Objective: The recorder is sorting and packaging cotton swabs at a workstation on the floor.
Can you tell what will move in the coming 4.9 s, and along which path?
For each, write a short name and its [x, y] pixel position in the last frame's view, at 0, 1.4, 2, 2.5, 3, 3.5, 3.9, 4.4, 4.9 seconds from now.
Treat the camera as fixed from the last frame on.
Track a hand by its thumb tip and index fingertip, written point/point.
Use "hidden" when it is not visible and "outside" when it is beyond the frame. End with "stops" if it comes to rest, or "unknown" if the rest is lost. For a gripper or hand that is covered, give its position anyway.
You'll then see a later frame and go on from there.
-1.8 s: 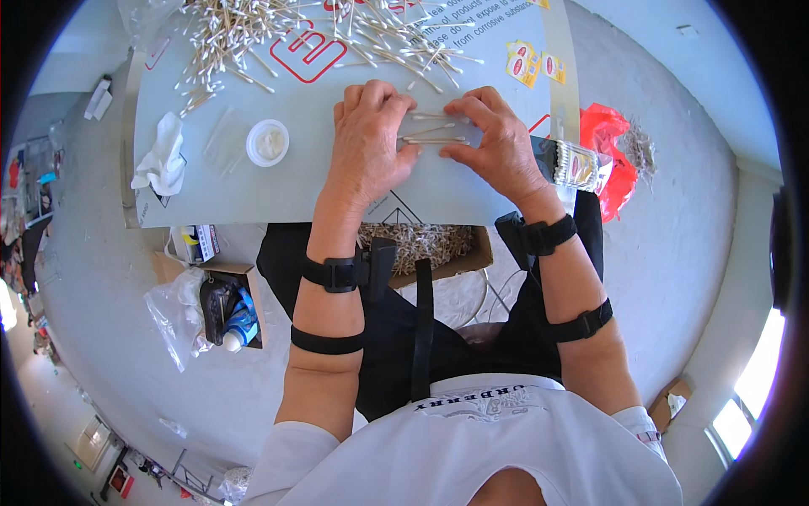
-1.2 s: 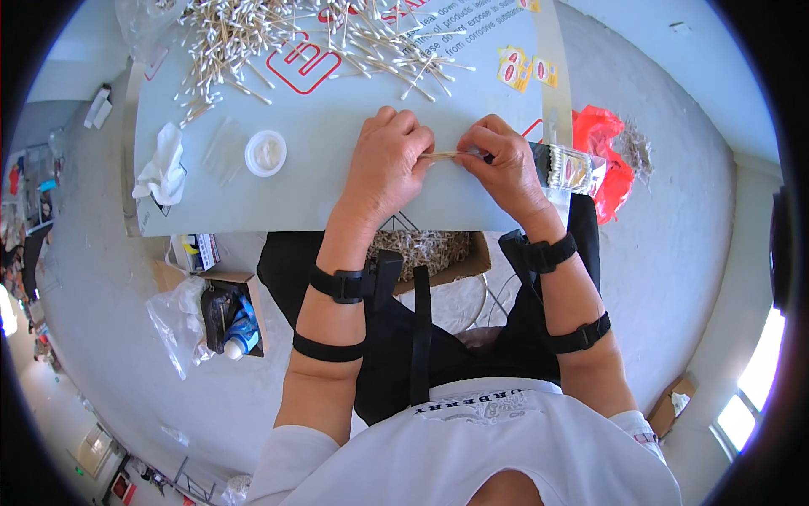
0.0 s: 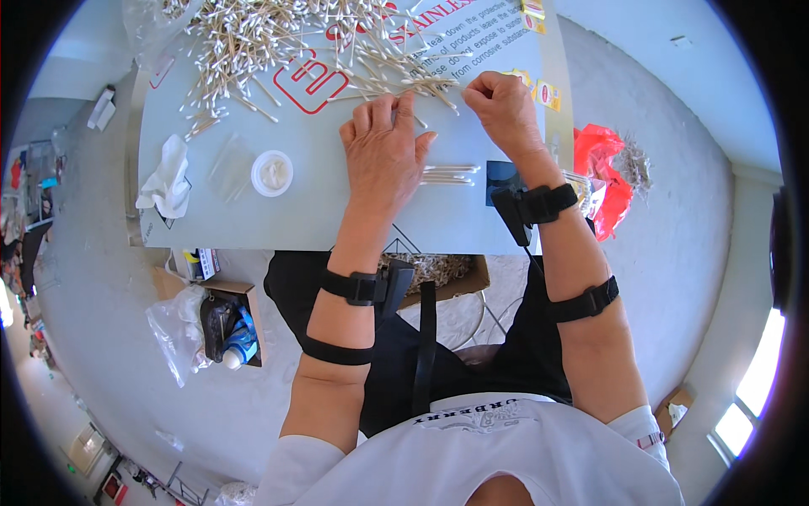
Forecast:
wooden cotton swab: [436, 82] [460, 115] [456, 108] [449, 100] [457, 270] hidden hidden hidden hidden
wooden cotton swab: hidden hidden hidden [434, 99] [434, 99] [438, 108] [454, 112] [461, 153] [461, 153]
left hand: [426, 139]/[413, 94] [404, 130]/[410, 90] [397, 135]/[408, 121] [393, 134]/[402, 119] [389, 135]/[400, 120] [391, 139]/[398, 121] [389, 138]/[398, 120] [384, 138]/[397, 121] [407, 132]/[413, 95]
right hand: [464, 94]/[469, 98] [489, 133]/[480, 131] [482, 104]/[481, 85] [464, 114]/[466, 112] [474, 248]/[472, 248] [459, 92]/[446, 82] [465, 109]/[467, 104] [461, 119]/[465, 107] [452, 91]/[457, 86]

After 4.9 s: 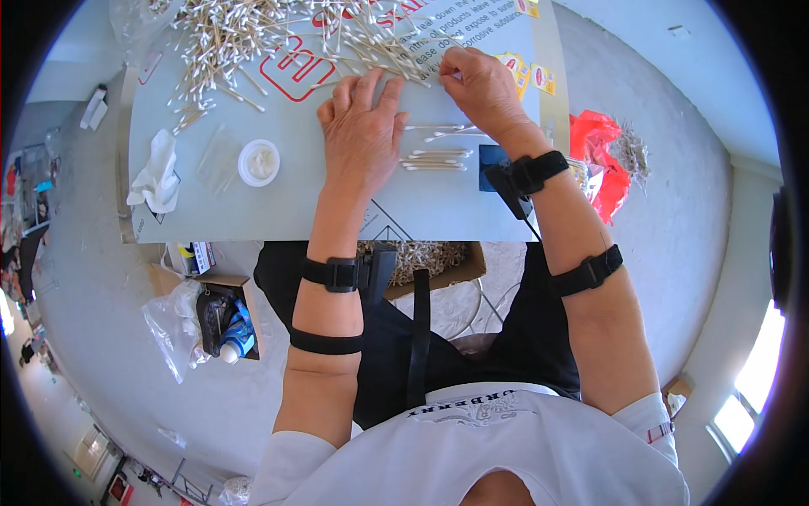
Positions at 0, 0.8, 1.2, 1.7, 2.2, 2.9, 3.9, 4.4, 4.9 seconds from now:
wooden cotton swab: [453, 133] [453, 133] [453, 133] [453, 133] [453, 133] [453, 133] [432, 138] [432, 139] [441, 135]
wooden cotton swab: hidden hidden [430, 88] [431, 111] [424, 119] [430, 119] [430, 119] [430, 119] [439, 119]
left hand: [397, 118]/[401, 80] [394, 118]/[400, 81] [381, 119]/[408, 82] [386, 120]/[417, 89] [384, 120]/[405, 89] [365, 109]/[376, 81] [385, 109]/[384, 84] [385, 106]/[386, 86] [399, 104]/[403, 78]
right hand: [443, 76]/[447, 71] [451, 73]/[447, 75] [451, 95]/[434, 86] [448, 106]/[447, 107] [447, 115]/[448, 113] [442, 83]/[421, 74] [457, 141]/[457, 132] [457, 142]/[460, 138] [473, 117]/[474, 101]

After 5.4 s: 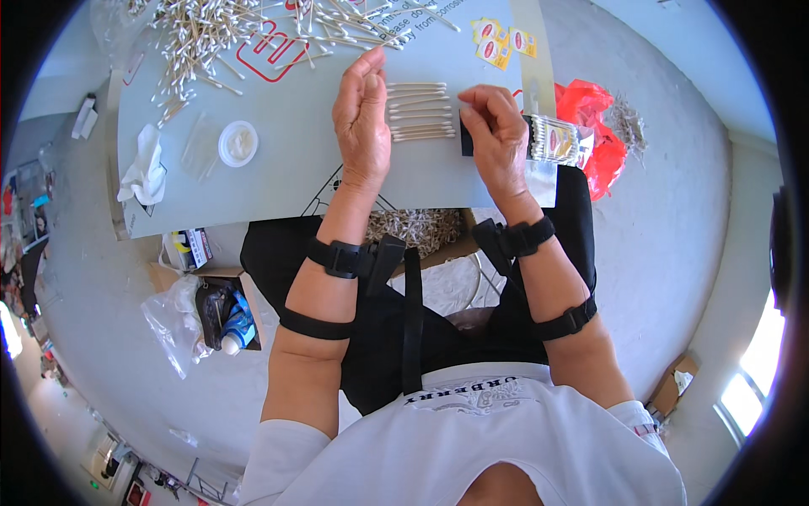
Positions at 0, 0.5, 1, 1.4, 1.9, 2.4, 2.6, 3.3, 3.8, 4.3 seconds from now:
left hand: [372, 74]/[379, 49] [367, 71]/[382, 51] [366, 70]/[383, 51] [368, 71]/[380, 51] [367, 70]/[381, 51] [365, 70]/[382, 51] [365, 71]/[382, 52] [388, 73]/[395, 64] [394, 97]/[390, 76] [391, 99]/[389, 71]
right hand: [468, 106]/[468, 92] [457, 129]/[456, 120] [454, 126]/[454, 116] [455, 134]/[455, 123] [451, 134]/[452, 123] [448, 134]/[453, 120] [450, 125]/[454, 105] [450, 103]/[453, 87] [401, 50]/[402, 36] [424, 39]/[426, 35]

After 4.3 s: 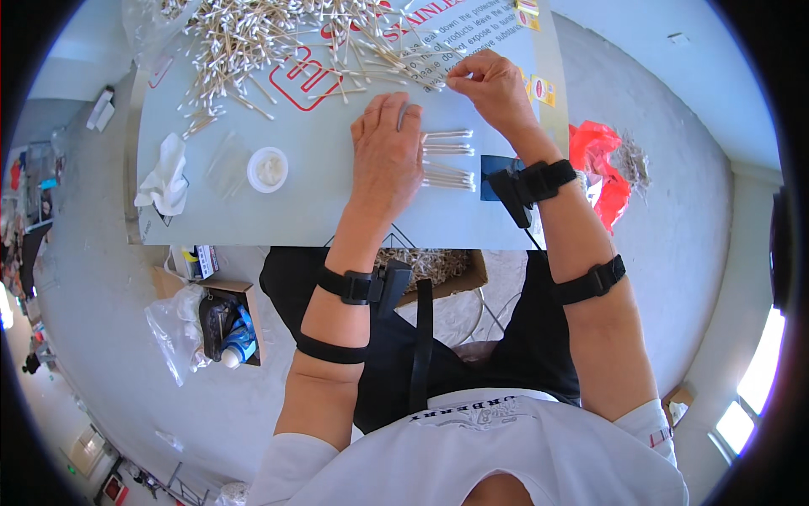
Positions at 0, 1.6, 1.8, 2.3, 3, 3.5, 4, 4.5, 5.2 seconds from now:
bunch of cotton swabs: [447, 180] [447, 180] [447, 180] [447, 180] [447, 180] [447, 180] [447, 180] [447, 180] [459, 159]
right hand: [451, 81]/[453, 77] [442, 111]/[451, 107] [440, 108]/[447, 102] [440, 76]/[435, 60] [476, 212]/[480, 207] [472, 222]/[480, 219] [495, 168]/[494, 160] [492, 131]/[489, 119] [473, 110]/[465, 93]

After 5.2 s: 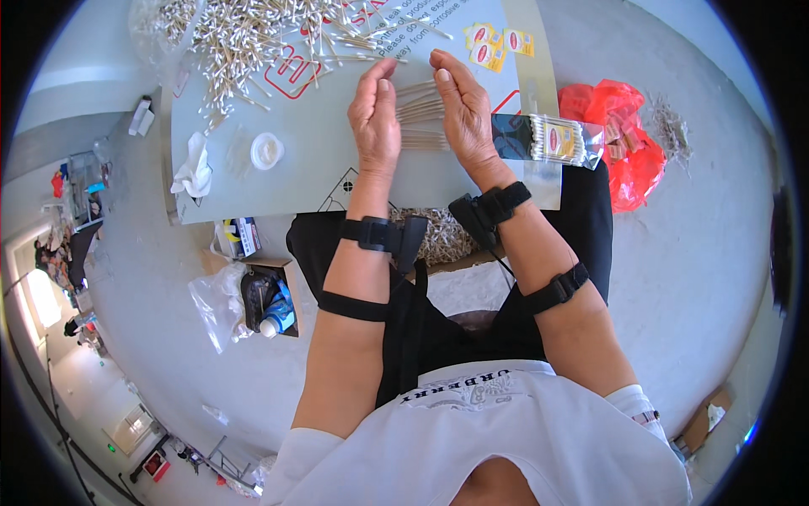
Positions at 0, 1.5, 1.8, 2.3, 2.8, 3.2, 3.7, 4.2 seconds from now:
bunch of cotton swabs: [421, 120] [455, 138] [450, 138] [471, 136] [457, 137] [472, 137] [470, 136] [478, 137]
left hand: [385, 76]/[392, 60] [461, 161]/[439, 105] [412, 109]/[390, 79] [477, 155]/[450, 101] [412, 113]/[394, 80] [438, 123]/[411, 88] [461, 157]/[431, 109] [459, 116]/[431, 81]
right hand: [440, 73]/[435, 60] [496, 118]/[486, 96] [490, 115]/[485, 90] [509, 110]/[496, 89] stops

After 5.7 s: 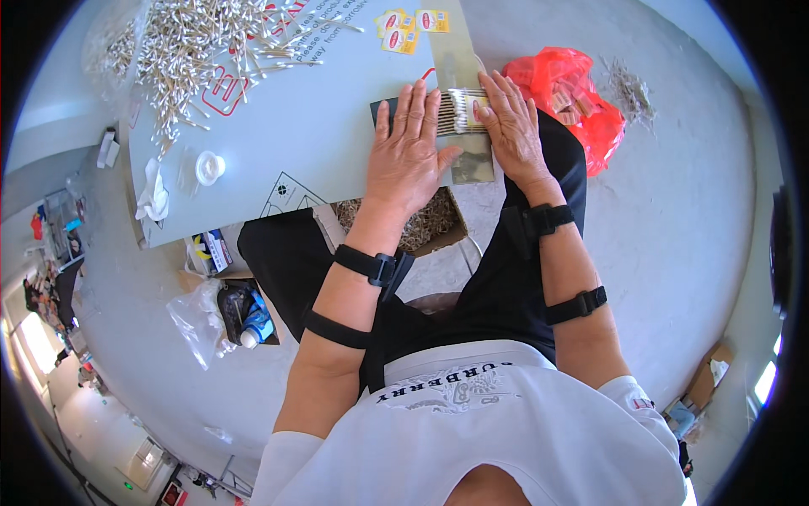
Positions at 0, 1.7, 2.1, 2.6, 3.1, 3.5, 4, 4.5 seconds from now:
wooden cotton swab: hidden hidden hidden [310, 106] [342, 107] stops
wooden cotton swab: hidden hidden hidden [290, 93] [316, 91] [329, 95] [352, 84] [330, 100]
wooden cotton swab: hidden hidden [352, 27] [352, 27] [352, 27] [352, 27] [345, 25] [346, 86]
left hand: [457, 148]/[434, 91] [299, 119]/[303, 111] [297, 119]/[298, 108] [318, 114]/[287, 91] [324, 119]/[318, 112] [329, 119]/[322, 108] [329, 122]/[324, 116] [325, 122]/[320, 117]
right hand: [477, 108]/[485, 75] [320, 67]/[326, 55] [313, 72]/[315, 65] [338, 76]/[338, 53] [327, 64]/[328, 62] [343, 76]/[347, 72] [368, 21]/[372, 16] [373, 78]/[374, 74]

